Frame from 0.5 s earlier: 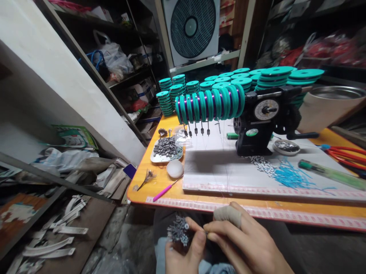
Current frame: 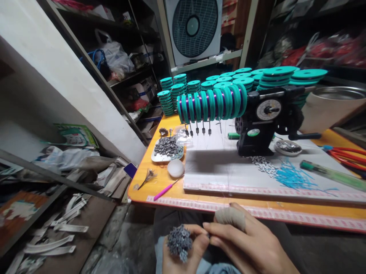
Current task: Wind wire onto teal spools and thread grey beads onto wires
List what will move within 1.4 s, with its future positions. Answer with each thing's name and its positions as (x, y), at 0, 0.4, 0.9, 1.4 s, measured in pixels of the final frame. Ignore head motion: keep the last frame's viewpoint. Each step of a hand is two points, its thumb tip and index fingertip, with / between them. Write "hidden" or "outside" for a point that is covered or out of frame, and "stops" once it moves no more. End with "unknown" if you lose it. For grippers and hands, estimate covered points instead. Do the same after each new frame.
bundle of wires with grey beads: (180, 242) (176, 234) (157, 180) (154, 185)
right hand: (217, 235)/(206, 226) (216, 231)/(209, 244) (213, 232)/(207, 242) (208, 223)/(199, 229)

